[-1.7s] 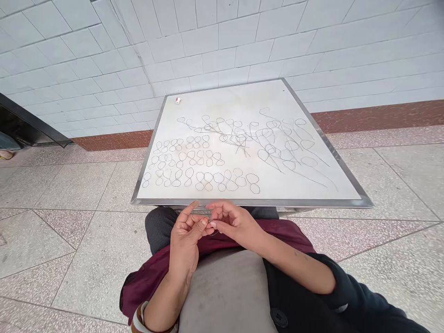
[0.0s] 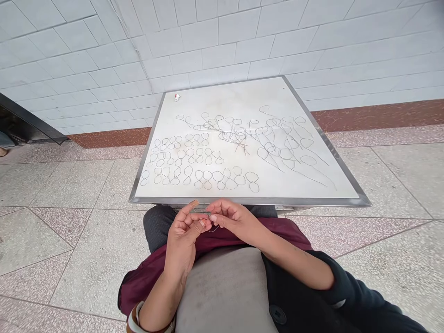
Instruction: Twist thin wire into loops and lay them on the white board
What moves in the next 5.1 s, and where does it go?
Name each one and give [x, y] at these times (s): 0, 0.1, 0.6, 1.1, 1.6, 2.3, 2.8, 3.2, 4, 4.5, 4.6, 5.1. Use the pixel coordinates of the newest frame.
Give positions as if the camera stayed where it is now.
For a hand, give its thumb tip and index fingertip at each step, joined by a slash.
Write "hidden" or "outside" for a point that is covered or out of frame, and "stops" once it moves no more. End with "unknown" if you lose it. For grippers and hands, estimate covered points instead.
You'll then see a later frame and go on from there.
left hand: [205, 219]/[198, 202] [204, 219]/[198, 203] [205, 219]/[199, 204] [200, 216]/[196, 204] [199, 216]/[196, 206] [201, 216]/[200, 211] [202, 216]/[199, 213] [204, 215]/[200, 208] stops
right hand: [212, 216]/[208, 212] [213, 211]/[207, 212] [210, 216]/[208, 215] [209, 217]/[209, 219] [208, 220]/[211, 221] [207, 219]/[210, 219] [208, 219]/[212, 220] [208, 219]/[212, 219] [209, 224]/[205, 210] [210, 219]/[207, 215] [210, 215]/[208, 218] [209, 225]/[203, 207]

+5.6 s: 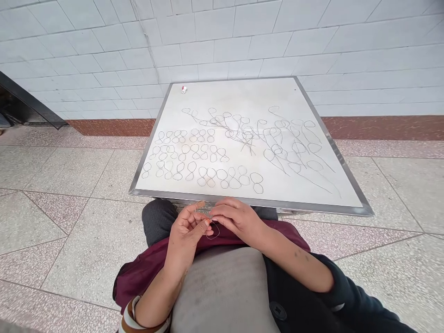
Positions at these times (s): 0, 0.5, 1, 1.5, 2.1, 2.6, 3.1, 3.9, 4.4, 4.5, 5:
left hand: [210, 219]/[205, 205] [210, 221]/[205, 207] [208, 220]/[203, 207] [207, 221]/[202, 209] [203, 219]/[197, 206] [204, 219]/[198, 205] [206, 219]/[201, 206] [199, 221]/[194, 209] [200, 220]/[197, 213] [200, 219]/[195, 211] [205, 223]/[198, 204]
right hand: [215, 218]/[209, 216] [215, 219]/[211, 223] [215, 217]/[210, 221] [211, 217]/[208, 221] [208, 225]/[210, 218] [207, 222]/[209, 220] [208, 220]/[209, 221] [209, 220]/[211, 224] [208, 219]/[209, 224] [208, 219]/[209, 224] [207, 224]/[209, 227]

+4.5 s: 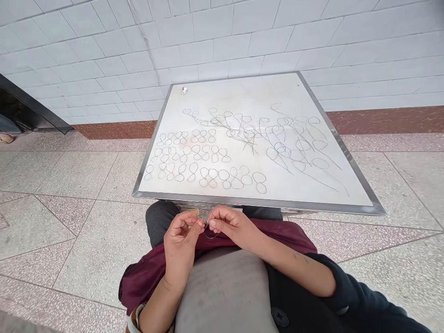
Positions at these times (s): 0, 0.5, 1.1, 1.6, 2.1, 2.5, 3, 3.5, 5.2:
thin wire loop: [208, 228] [210, 228] [211, 236] [213, 236] [210, 233] [211, 231] [212, 217] [232, 178] [225, 136]
left hand: [201, 221]/[197, 213] [206, 225]/[200, 206] [209, 232]/[203, 200] [200, 228]/[200, 198] [200, 216]/[208, 206] [192, 214]/[203, 204] [202, 215]/[203, 199] [169, 216]/[170, 205] unknown
right hand: [210, 221]/[211, 226] [209, 226]/[211, 229] [208, 235]/[211, 234] [209, 231]/[213, 231] [210, 227]/[207, 227] [209, 226]/[210, 221] [211, 217]/[213, 209] [230, 176]/[235, 172] [226, 135]/[226, 137]

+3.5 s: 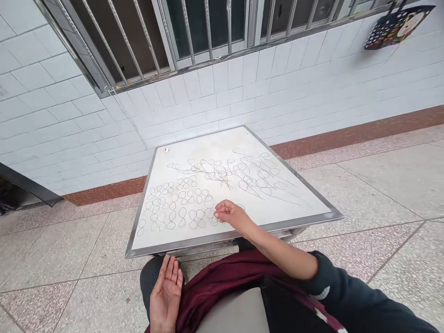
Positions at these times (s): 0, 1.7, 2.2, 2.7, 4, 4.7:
thin wire loop: [216, 216] [207, 181] [205, 180] stops
thin wire loop: hidden hidden hidden [262, 188] [221, 230] [207, 243]
right hand: [214, 214]/[217, 210] [207, 180]/[207, 181] [210, 186]/[209, 185] [267, 191]/[264, 192] [225, 230]/[225, 234] [210, 243]/[211, 247]

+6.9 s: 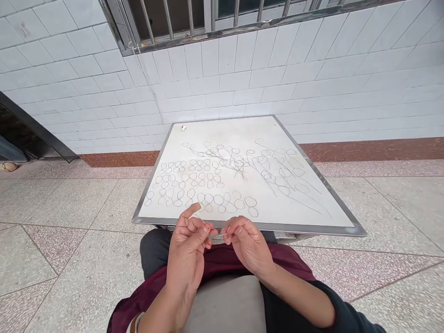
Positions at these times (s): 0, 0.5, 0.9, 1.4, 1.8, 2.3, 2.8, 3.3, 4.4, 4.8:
thin wire loop: [216, 235] [218, 238] [219, 240] [212, 246] [210, 248] [213, 247] [214, 247] [213, 251] stops
left hand: [211, 224]/[199, 206] [212, 230]/[204, 216] [212, 233]/[205, 220] [207, 242]/[200, 222] [205, 244]/[197, 221] [210, 244]/[204, 224] [212, 244]/[207, 226] [210, 245]/[207, 226] [204, 243]/[202, 230] [206, 244]/[203, 232]
right hand: [236, 225]/[230, 233] [232, 220]/[219, 213] [226, 224]/[215, 215] [219, 228]/[206, 217] [218, 231]/[209, 233] [219, 237]/[207, 244] [216, 240]/[207, 247] [215, 240]/[209, 245] [212, 236]/[212, 241] [212, 242]/[211, 245]

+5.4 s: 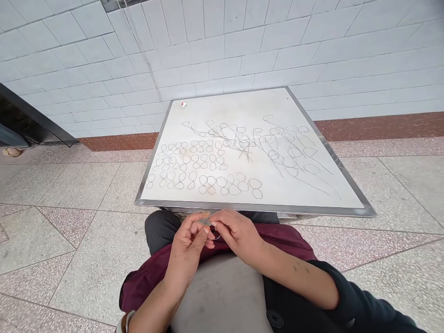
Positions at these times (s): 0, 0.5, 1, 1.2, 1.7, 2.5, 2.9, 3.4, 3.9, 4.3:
thin wire loop: [214, 233] [212, 231] [214, 214] [215, 220] [212, 224] [208, 243] [206, 251] [207, 256] [213, 257] [212, 257]
left hand: [209, 226]/[208, 217] [207, 224]/[205, 206] [194, 217]/[187, 200] [210, 223]/[206, 210] [208, 226]/[205, 208] [207, 237]/[195, 207] [206, 240]/[199, 213] [205, 248]/[200, 220] [211, 248]/[206, 222] [213, 245]/[207, 220]
right hand: [215, 223]/[211, 228] [214, 223]/[210, 226] [224, 208]/[223, 210] [223, 208]/[221, 208] [214, 212]/[209, 200] [200, 222]/[193, 227] [203, 220]/[199, 229] [211, 226]/[204, 238] [222, 232]/[212, 247] [217, 237]/[211, 252]

